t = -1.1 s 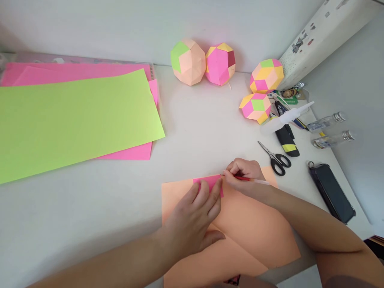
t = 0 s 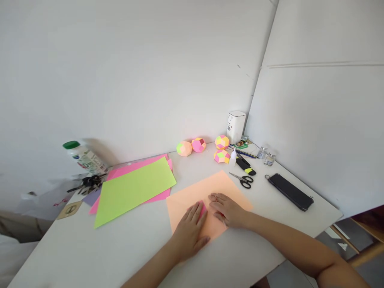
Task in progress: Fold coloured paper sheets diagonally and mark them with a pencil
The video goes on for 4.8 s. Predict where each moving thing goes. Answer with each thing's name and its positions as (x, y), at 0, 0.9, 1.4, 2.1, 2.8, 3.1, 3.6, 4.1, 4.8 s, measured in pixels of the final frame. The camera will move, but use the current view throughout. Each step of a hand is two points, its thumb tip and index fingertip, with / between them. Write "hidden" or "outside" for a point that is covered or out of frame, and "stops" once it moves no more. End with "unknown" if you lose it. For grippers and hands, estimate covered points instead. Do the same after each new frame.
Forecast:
small pink paper card: (203, 210) (180, 230) (180, 230) (180, 230) (189, 239) (186, 237) stops
red and white pencil: (221, 215) (221, 212) (220, 212) (216, 215) (206, 248) (202, 242) (201, 237) stops
right hand: (215, 214)/(209, 208) (215, 211)/(211, 207) (214, 210)/(211, 207) (208, 214)/(203, 214) (196, 253)/(187, 253) (199, 237)/(184, 248) (193, 238)/(186, 241) stops

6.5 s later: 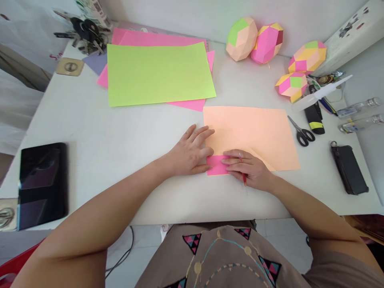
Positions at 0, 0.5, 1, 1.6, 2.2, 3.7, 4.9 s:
small pink paper card: (218, 165) (218, 165) (218, 165) (226, 165) (223, 165) (223, 165) (246, 164)
red and white pencil: (244, 175) (244, 175) (244, 175) (254, 176) (257, 183) (255, 182) (276, 183)
left hand: (212, 166)/(208, 157) (212, 168)/(208, 157) (211, 169)/(214, 167) (214, 176)/(230, 174) (214, 175)/(231, 174) (214, 175)/(230, 173) (236, 156)/(240, 154)
right hand: (231, 171)/(224, 170) (231, 170)/(226, 172) (231, 171)/(226, 172) (240, 172)/(235, 172) (241, 178)/(244, 181) (241, 179)/(243, 182) (261, 174)/(252, 173)

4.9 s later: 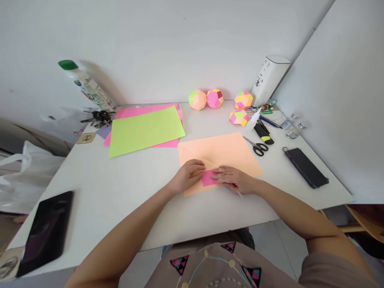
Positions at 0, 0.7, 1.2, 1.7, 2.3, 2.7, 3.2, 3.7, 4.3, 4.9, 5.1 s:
red and white pencil: (235, 187) (235, 187) (235, 187) (235, 186) (234, 185) (234, 185) (234, 185) (234, 184) (243, 173) (246, 173) (241, 184)
left hand: (201, 173)/(206, 170) (205, 183)/(207, 184) (205, 183)/(206, 185) (205, 184)/(205, 185) (206, 183)/(205, 184) (205, 184)/(205, 185) (204, 185)/(207, 181) (206, 185)/(208, 189) (206, 189)/(219, 187) stops
right hand: (223, 183)/(215, 183) (224, 185)/(216, 187) (223, 185)/(215, 185) (224, 185)/(215, 185) (223, 185)/(215, 185) (223, 185)/(214, 185) (223, 184)/(215, 185) (223, 184)/(216, 185) (231, 170)/(221, 172) (237, 172)/(236, 172) (230, 184)/(231, 186)

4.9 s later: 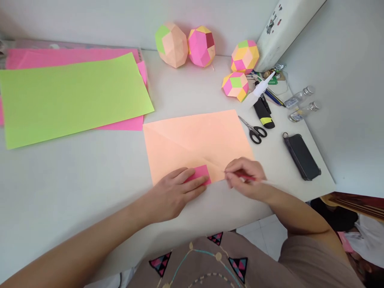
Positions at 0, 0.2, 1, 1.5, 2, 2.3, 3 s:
small pink paper card: (199, 175) (199, 175) (199, 175) (199, 175) (199, 175) (197, 179) (154, 170)
red and white pencil: (245, 178) (234, 186) (231, 186) (231, 186) (237, 172) (261, 146) (235, 155)
left hand: (189, 192)/(206, 186) (189, 192)/(207, 186) (188, 192)/(207, 185) (188, 192)/(207, 185) (187, 192)/(206, 186) (188, 177)/(188, 167) (149, 173)/(145, 151)
right hand: (231, 174)/(230, 175) (220, 185)/(221, 188) (218, 185)/(220, 188) (219, 185)/(221, 189) (220, 174)/(224, 176) (247, 137)/(240, 137) (228, 149)/(225, 140)

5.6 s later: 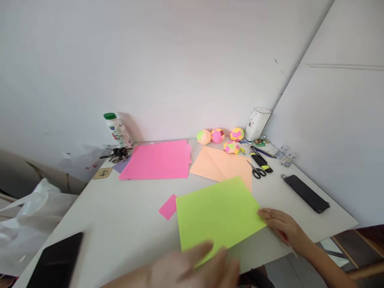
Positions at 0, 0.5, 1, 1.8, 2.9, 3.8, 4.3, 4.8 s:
red and white pencil: (283, 234) (255, 196) (248, 175) (230, 250) (234, 195) stops
lime green paper sheet: (217, 216) (234, 241) (232, 236) (227, 228) (239, 217) (225, 202) (222, 199) (217, 198)
black-handled scissors: (256, 170) (256, 170) (254, 163) stops
left hand: (221, 287)/(230, 248) (216, 258)/(226, 226) (208, 233)/(217, 222) (208, 214)/(212, 212) (200, 208)/(205, 203) (216, 239)/(217, 216) (215, 237)/(212, 212) (215, 240)/(210, 211)
right hand: (270, 225)/(260, 224) (247, 195)/(243, 185) (242, 175)/(238, 170) (228, 286)/(224, 256) (228, 200)/(227, 195) (233, 194)/(226, 195) (232, 193)/(226, 191) (231, 193)/(224, 192)

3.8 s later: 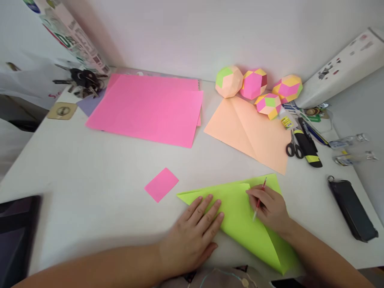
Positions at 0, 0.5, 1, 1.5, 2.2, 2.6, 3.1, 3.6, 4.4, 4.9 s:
lime green paper sheet: (246, 218) (245, 217) (242, 215) (242, 214) (242, 213) (241, 213) (239, 212) stops
left hand: (216, 244)/(224, 216) (215, 241)/(218, 208) (215, 244)/(216, 205) (216, 241)/(215, 205) (215, 239)/(213, 203) (214, 239)/(210, 202) (215, 240)/(210, 204) (216, 239)/(215, 200) stops
right hand: (255, 195)/(246, 195) (253, 191)/(247, 188) (252, 191)/(243, 188) (253, 189)/(243, 188) (252, 190)/(242, 189) (253, 190)/(242, 189) (253, 190)/(243, 186) stops

